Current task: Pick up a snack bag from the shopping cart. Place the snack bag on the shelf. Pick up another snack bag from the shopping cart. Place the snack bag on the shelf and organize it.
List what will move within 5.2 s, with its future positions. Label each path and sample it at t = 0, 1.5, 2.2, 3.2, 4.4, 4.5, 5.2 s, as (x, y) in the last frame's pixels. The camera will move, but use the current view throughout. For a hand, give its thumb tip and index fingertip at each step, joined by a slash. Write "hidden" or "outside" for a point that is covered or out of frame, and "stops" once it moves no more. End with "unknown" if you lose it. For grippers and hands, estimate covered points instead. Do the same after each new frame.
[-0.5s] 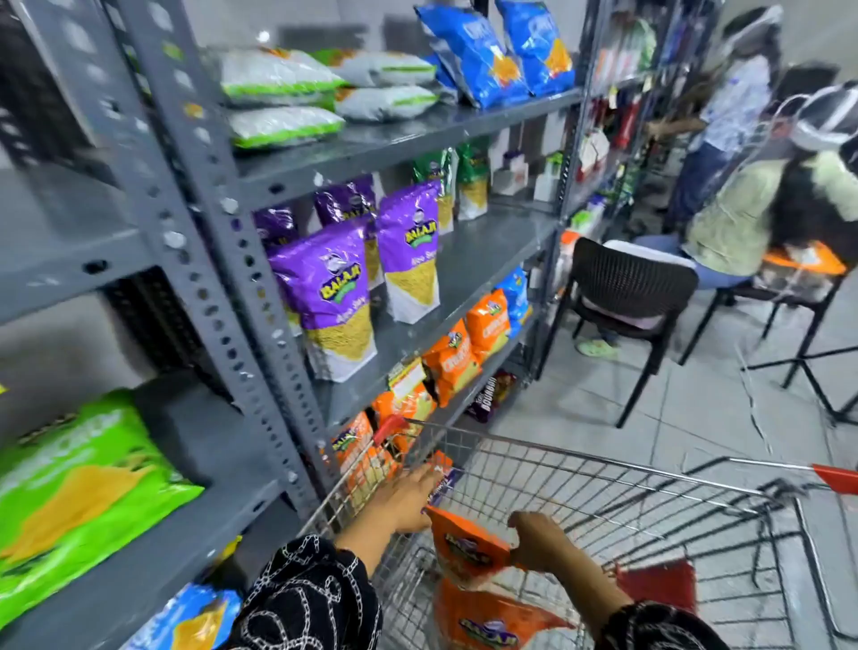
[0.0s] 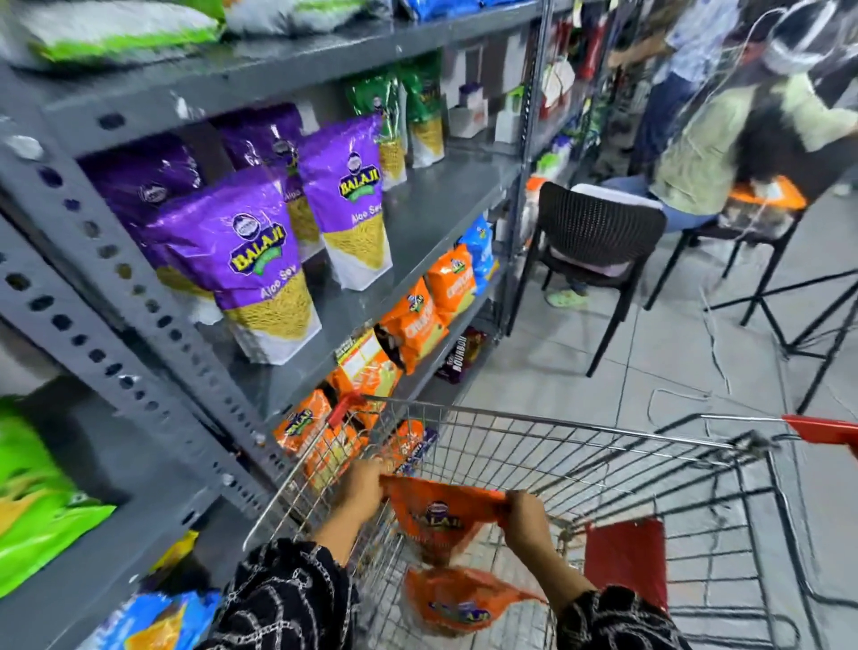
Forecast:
orange Balaji Tikha Mitha Mix snack bag: (461, 602) (461, 602) (461, 602) (461, 602) (332, 393) (261, 378) hidden

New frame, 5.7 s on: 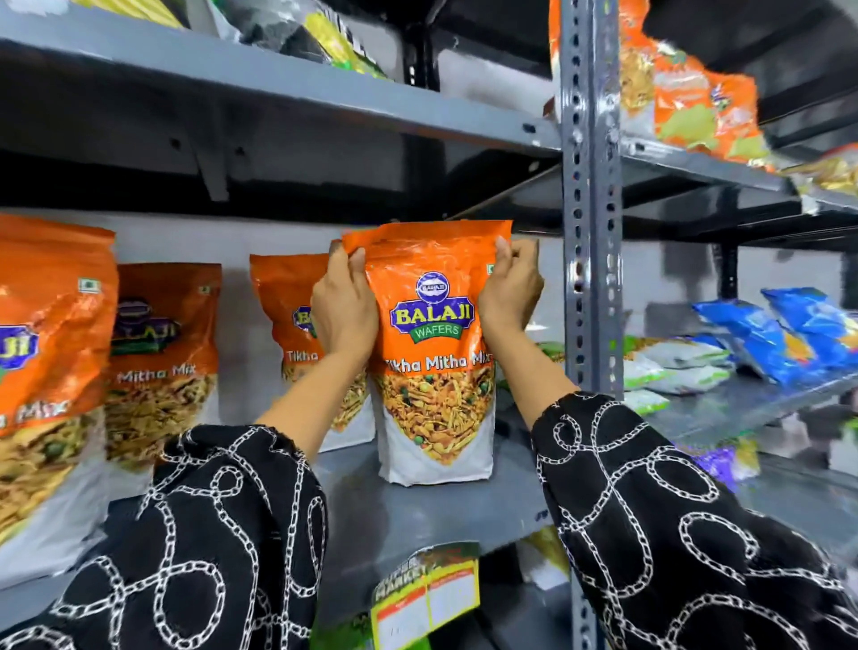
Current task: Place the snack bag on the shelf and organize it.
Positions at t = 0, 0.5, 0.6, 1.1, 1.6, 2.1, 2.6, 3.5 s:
orange Balaji Tikha Mitha Mix snack bag: (34, 395) (34, 395) (34, 395) outside (61, 386) (68, 393) (37, 394) (37, 394)
orange Balaji Tikha Mitha Mix snack bag: (433, 352) (414, 361) (422, 356) (422, 356) (422, 356) (422, 356) (422, 356) (335, 352)
left hand: (353, 249)/(352, 260) (322, 260)/(286, 235) (279, 270)/(232, 234) (2, 505)/outside (85, 529)/(23, 482) (88, 541)/(24, 490) (113, 445)/(62, 402) (357, 466)/(290, 451)
right hand: (507, 240)/(505, 261) (453, 246)/(485, 217) (401, 255)/(430, 222) outside/(81, 486) (75, 546)/(165, 461) (93, 549)/(176, 471) (330, 435)/(360, 391) (319, 463)/(390, 402)

